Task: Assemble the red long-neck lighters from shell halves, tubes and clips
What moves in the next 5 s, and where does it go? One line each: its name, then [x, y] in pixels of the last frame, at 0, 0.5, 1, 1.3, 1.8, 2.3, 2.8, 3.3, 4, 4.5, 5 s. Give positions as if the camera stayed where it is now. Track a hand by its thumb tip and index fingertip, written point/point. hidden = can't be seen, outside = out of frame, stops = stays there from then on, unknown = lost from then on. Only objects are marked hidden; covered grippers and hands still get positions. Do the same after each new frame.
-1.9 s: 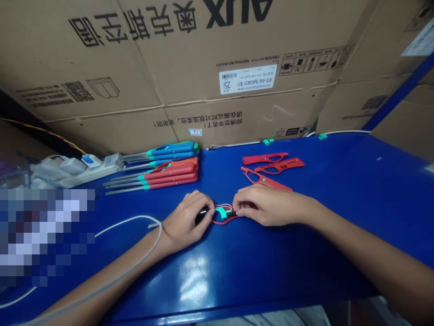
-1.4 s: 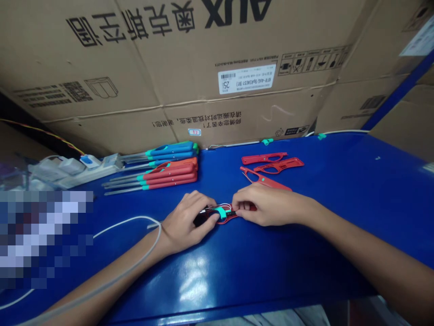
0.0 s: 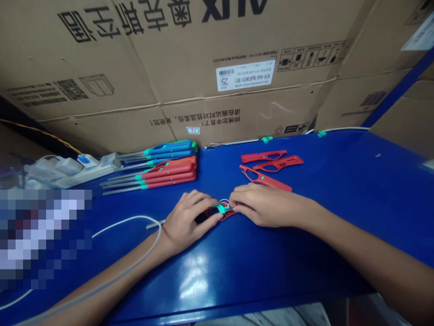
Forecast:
left hand: [219, 216]/[220, 207] [221, 215]/[222, 205] [222, 215]/[224, 206] [222, 217]/[224, 207] [219, 222]/[223, 205] [219, 222]/[219, 204] [207, 222]/[211, 208] [195, 214]/[203, 212] [196, 210]/[202, 210] stops
right hand: [236, 207]/[235, 213] [239, 207]/[239, 214] [244, 210]/[242, 215] [243, 212]/[245, 219] [238, 217]/[232, 209] [233, 219]/[225, 212] [232, 220]/[227, 211] [232, 220]/[228, 212] [232, 221]/[225, 210] [232, 219]/[226, 213] [232, 220]/[228, 214]

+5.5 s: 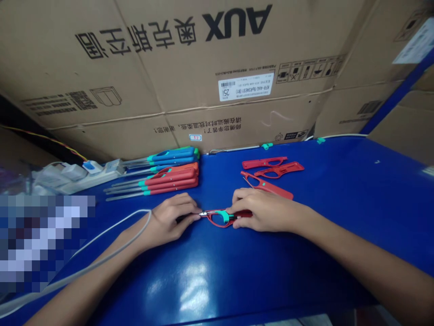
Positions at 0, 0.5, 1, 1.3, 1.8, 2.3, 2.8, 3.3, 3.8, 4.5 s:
open red long-neck lighter with green trigger: [223, 216] [223, 216] [216, 218] [213, 221] stops
left hand: [199, 215]/[205, 217] [200, 217]/[207, 214] [211, 228]/[214, 216] [208, 231]/[213, 218] stops
right hand: [235, 226]/[230, 221] [234, 226]/[229, 221] [226, 230]/[222, 216] [226, 231]/[220, 219] [226, 231]/[221, 220] [226, 230]/[220, 220] [227, 231]/[222, 220] [239, 223]/[231, 213] [237, 222]/[235, 214] [232, 227]/[225, 220]

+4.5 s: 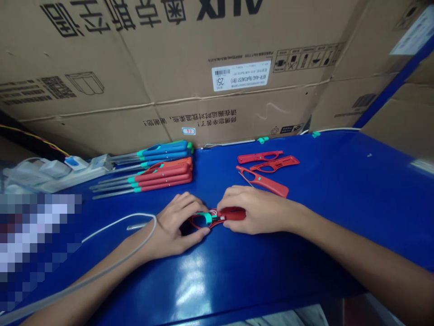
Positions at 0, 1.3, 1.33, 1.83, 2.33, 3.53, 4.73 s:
bunch of clear lighter gas tubes: [423, 166] [423, 166] [423, 166] [423, 166] outside [301, 166] [306, 166]
right hand: [227, 223]/[220, 216] [250, 167]/[246, 164] [254, 163]/[249, 160] [307, 133]/[300, 131] outside [307, 173]/[302, 173] [229, 205]/[225, 208]

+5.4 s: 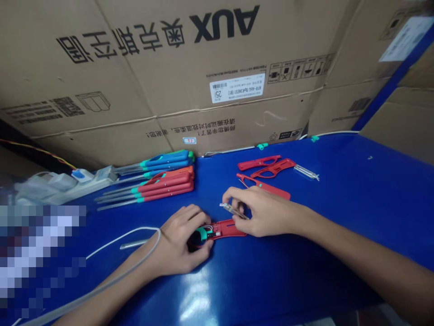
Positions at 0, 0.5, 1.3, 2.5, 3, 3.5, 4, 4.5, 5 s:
single clear gas tube with white valve: [234, 211] [234, 212] [231, 218] [232, 220] [230, 222] stops
left hand: [209, 239]/[211, 232] [211, 239]/[208, 233] [213, 239]/[218, 231] [211, 231]/[218, 230] stops
right hand: [240, 220]/[225, 209] [238, 221]/[223, 214] [232, 219]/[233, 227] [232, 226]/[235, 231] [234, 228]/[235, 231] [233, 234]/[237, 237] [232, 232]/[233, 236] [231, 232]/[225, 236] [231, 232]/[227, 236]

